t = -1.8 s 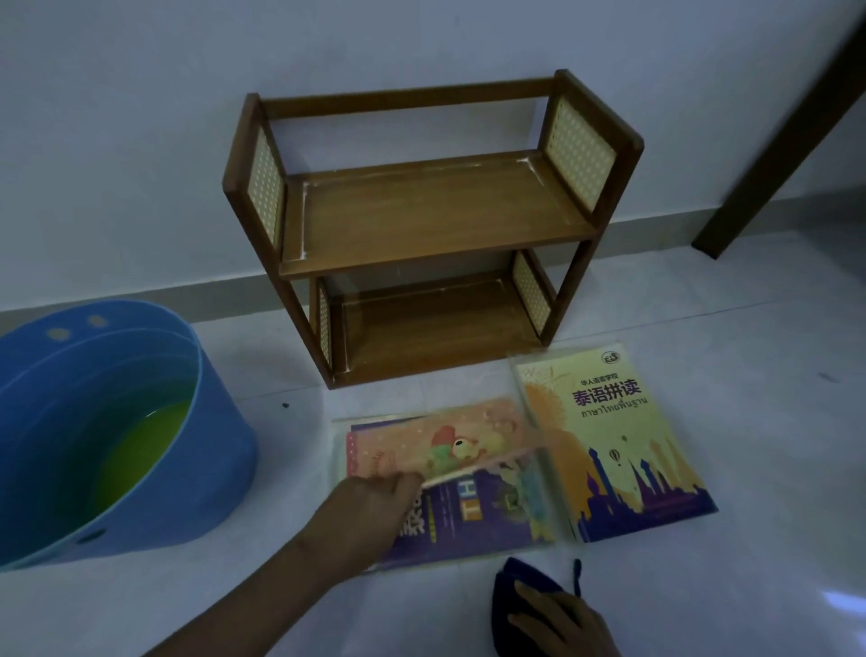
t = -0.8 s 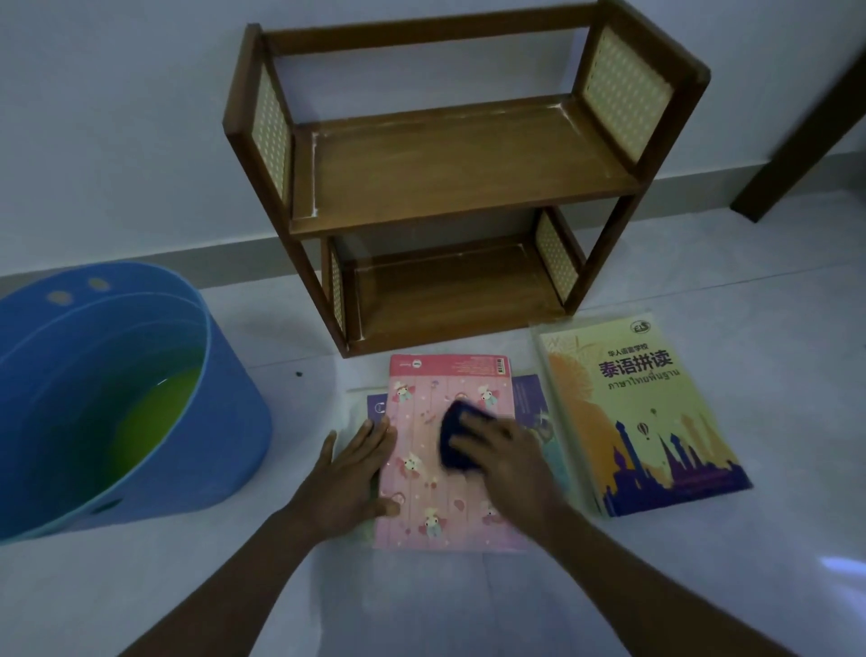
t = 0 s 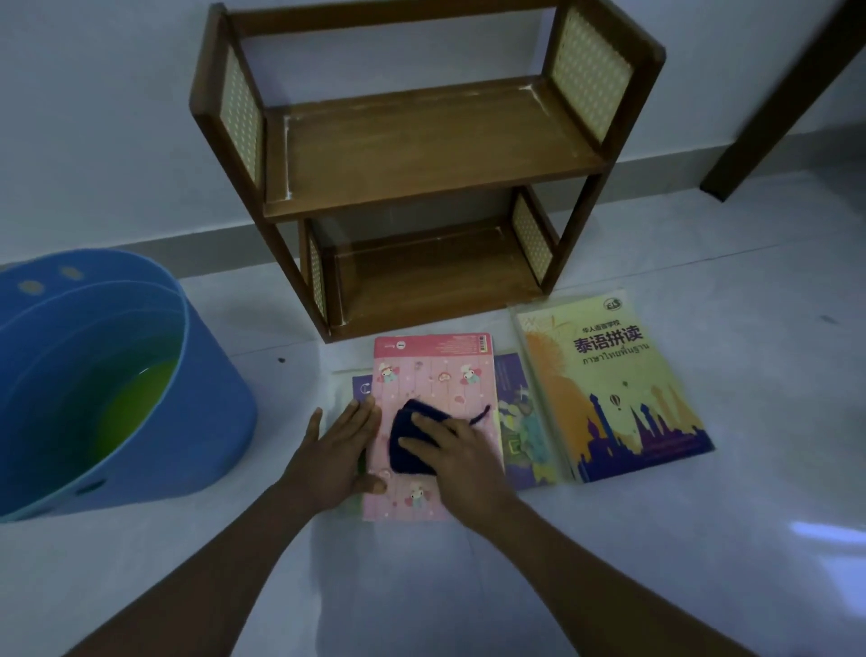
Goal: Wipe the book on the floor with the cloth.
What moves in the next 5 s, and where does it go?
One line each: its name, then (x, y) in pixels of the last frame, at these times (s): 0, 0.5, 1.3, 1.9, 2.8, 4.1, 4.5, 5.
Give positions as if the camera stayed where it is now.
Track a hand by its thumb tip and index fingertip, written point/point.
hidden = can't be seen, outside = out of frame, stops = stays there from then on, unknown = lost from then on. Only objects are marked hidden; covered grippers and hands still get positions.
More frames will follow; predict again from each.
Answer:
pink My Melody notebook: (433, 425) (440, 420) (441, 393) (596, 389) (610, 389) stops
purple Thai textbook in plastic sleeve: (520, 424) (520, 424) (520, 424) (520, 424) (520, 424) (520, 424) (451, 408) (463, 366)
dark blue cloth: (421, 436) (533, 553) (540, 554) (540, 554) (483, 405) (505, 434) (524, 525) (525, 529)
left hand: (396, 480)/(376, 402) (375, 514)/(402, 466) (382, 405)/(388, 395) (552, 401)/(550, 389) (395, 505)/(357, 410) (431, 529)/(421, 446) (379, 491)/(409, 449) (377, 365)/(396, 370)
right hand: (436, 483)/(407, 448) (547, 608)/(511, 560) (524, 368)/(512, 362) (619, 375)/(640, 348) (487, 442)/(483, 397) (524, 490)/(500, 431) (537, 572)/(506, 518) (495, 424)/(502, 389)

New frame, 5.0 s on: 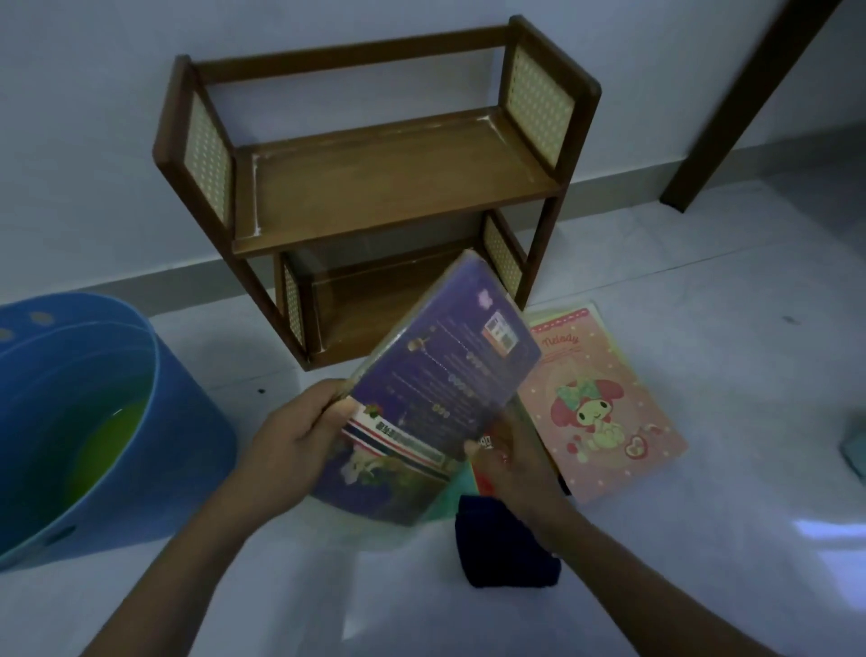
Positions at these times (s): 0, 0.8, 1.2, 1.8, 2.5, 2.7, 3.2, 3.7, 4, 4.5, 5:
purple Thai textbook in plastic sleeve: (426, 390) (405, 452) (404, 453) (402, 455) (402, 455) (402, 455) (403, 456) (410, 360) (407, 388) (399, 371) (578, 394)
dark blue cloth: (503, 546) (484, 550) (533, 485) (423, 387) (402, 513) (485, 511) (522, 548) (535, 554) stops
left hand: (348, 392)/(368, 396) (353, 485)/(337, 479) (383, 501)/(346, 435) (394, 530)/(336, 434) (393, 537)/(341, 442) (378, 525)/(340, 440) (334, 530)/(372, 493) (326, 382)/(342, 364) (312, 374)/(328, 360) (346, 379)/(343, 358) (531, 362)/(523, 364)
right hand: (470, 442)/(476, 407) (496, 603)/(481, 497) (560, 504)/(532, 454) (440, 417)/(423, 372) (428, 568)/(388, 517) (507, 544)/(474, 501) (533, 576)/(506, 538) (506, 490)/(530, 432) (458, 399)/(461, 359) (481, 355)/(475, 340) (635, 344)/(634, 330)

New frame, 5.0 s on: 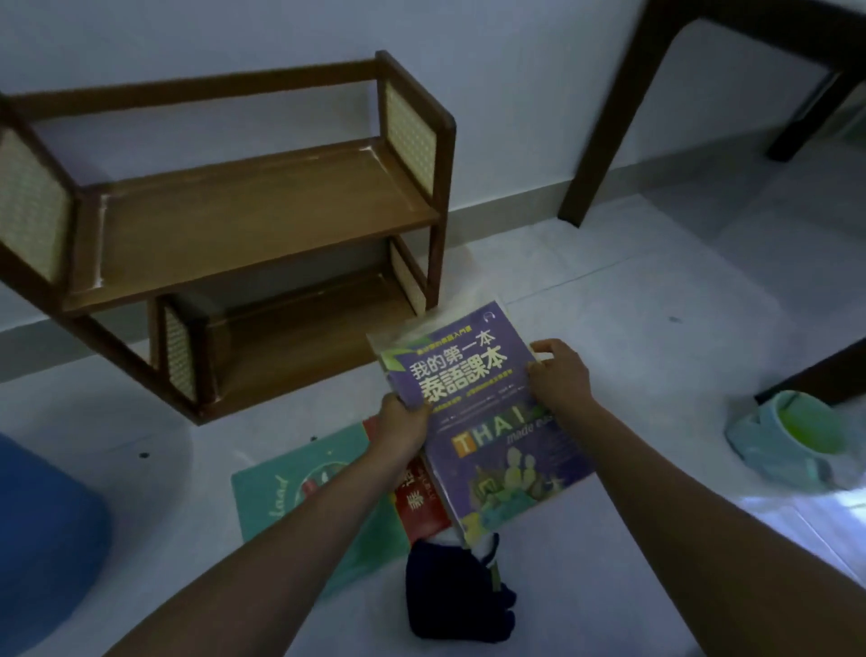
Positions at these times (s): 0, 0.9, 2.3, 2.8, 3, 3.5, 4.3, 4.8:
teal and red Thailand book: (325, 501) (325, 501) (325, 501) (310, 514) (287, 484) (286, 549) (305, 539) (305, 539)
dark blue cloth: (457, 592) (443, 588) (303, 570) (439, 594) (435, 589) (418, 558) (274, 525) (320, 569)
left hand: (433, 391)/(428, 393) (325, 557)/(275, 479) (280, 599)/(217, 499) (330, 601)/(318, 527) (304, 538)/(318, 513) (215, 526)/(227, 516) (279, 640)/(230, 545) outside/(225, 535)
right hand: (532, 361)/(531, 347) (450, 611)/(420, 554) (315, 629)/(276, 585) (437, 617)/(413, 591) (422, 597)/(405, 584) (424, 613)/(396, 563) (296, 533)/(258, 513) (331, 590)/(302, 578)

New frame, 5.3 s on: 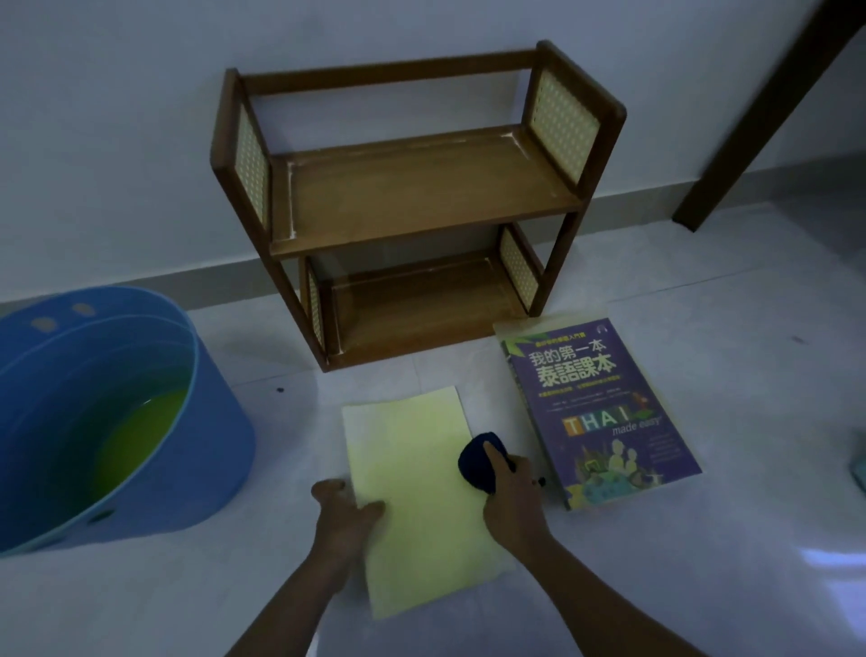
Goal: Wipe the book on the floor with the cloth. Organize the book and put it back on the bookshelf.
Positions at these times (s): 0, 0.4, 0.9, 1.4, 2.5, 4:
purple Thai textbook in plastic sleeve: (598, 410) (598, 410) (598, 410) (598, 410) hidden (391, 309)
teal and red Thailand book: (422, 499) (431, 495) (432, 420) (398, 411) (597, 405) (398, 400)
dark blue cloth: (483, 462) (494, 466) (512, 519) stops
left hand: (384, 501)/(347, 478) (362, 532)/(382, 514) (337, 387)/(355, 379) (329, 428)/(336, 424) (559, 379)/(544, 381) (340, 416)/(324, 382)
right hand: (493, 489)/(491, 436) (507, 490)/(501, 439) (476, 421)/(456, 379) (447, 410)/(446, 391) (622, 376)/(639, 369) (455, 387)/(453, 364)

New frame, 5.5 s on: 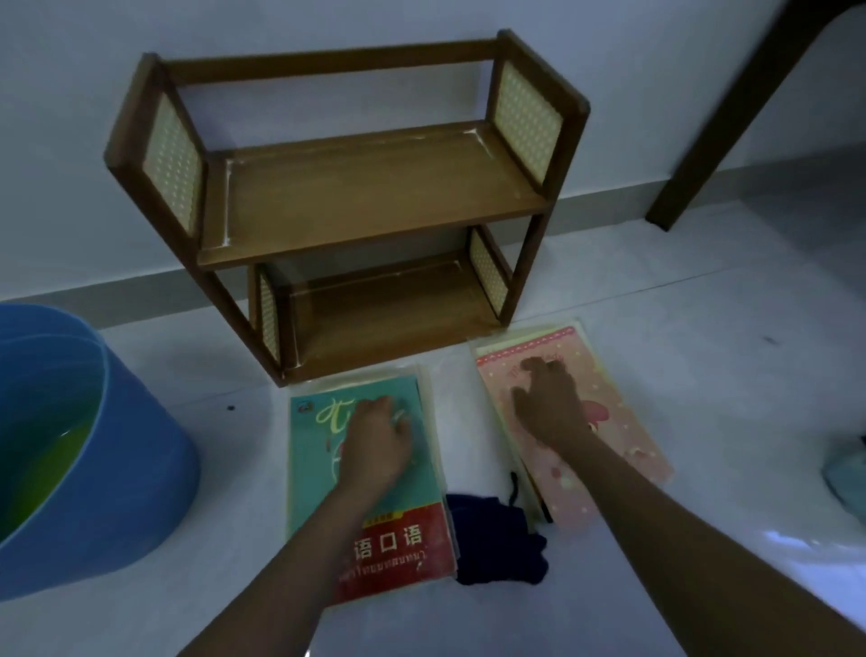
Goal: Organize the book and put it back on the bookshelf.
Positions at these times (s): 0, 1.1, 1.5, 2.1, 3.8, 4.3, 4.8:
pink My Melody notebook: (572, 420) (518, 347) (362, 477) (340, 504) (325, 435) (380, 459) (385, 439)
purple Thai textbook in plastic sleeve: hidden hidden hidden (413, 408) (309, 316) (379, 417) (382, 373)
teal and red Thailand book: (368, 488) (368, 488) (368, 488) hidden (307, 340) (382, 437) (385, 390)
left hand: (404, 420)/(399, 418) (436, 368)/(431, 341) (301, 477)/(324, 449) (326, 464)/(336, 468) (304, 392)/(284, 363) (302, 482)/(295, 455) (310, 482)/(295, 441)
right hand: (517, 383)/(525, 362) (565, 355)/(567, 345) (425, 447)/(420, 425) (388, 497)/(364, 469) (411, 466)/(445, 398) (457, 440)/(458, 414) (466, 450)/(470, 425)

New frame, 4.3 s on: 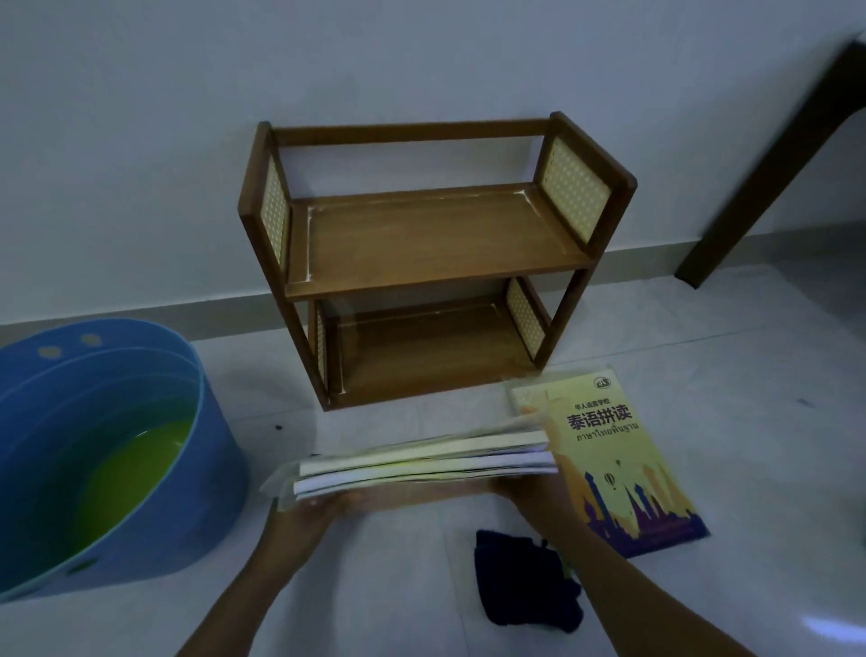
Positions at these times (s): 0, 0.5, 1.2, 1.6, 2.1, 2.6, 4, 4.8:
pink My Melody notebook: (426, 488) (439, 468) (437, 214) (447, 217) (432, 192) (452, 212) stops
purple Thai textbook in plastic sleeve: (422, 448) (432, 406) (439, 297) (453, 293) (437, 260) (445, 268) stops
teal and red Thailand book: (425, 467) (435, 422) (439, 285) (453, 280) (437, 248) (447, 258) stops
yellow Thai phonics book: (612, 463) (612, 463) (612, 463) (612, 463) (612, 463) (614, 458) (489, 413) (505, 384)
left hand: (350, 504)/(344, 478) (368, 502)/(354, 462) (366, 215)/(362, 233) (389, 319)/(343, 208) (353, 276)/(333, 236) (544, 425)/(507, 410) (445, 432)/(424, 423) (482, 378)/(445, 363)
right hand: (495, 477)/(497, 451) (506, 486)/(511, 462) (519, 229)/(531, 215) (525, 288)/(538, 223) (521, 248)/(531, 204) (632, 431)/(632, 411) (525, 442)/(518, 398) (498, 497)/(530, 469)

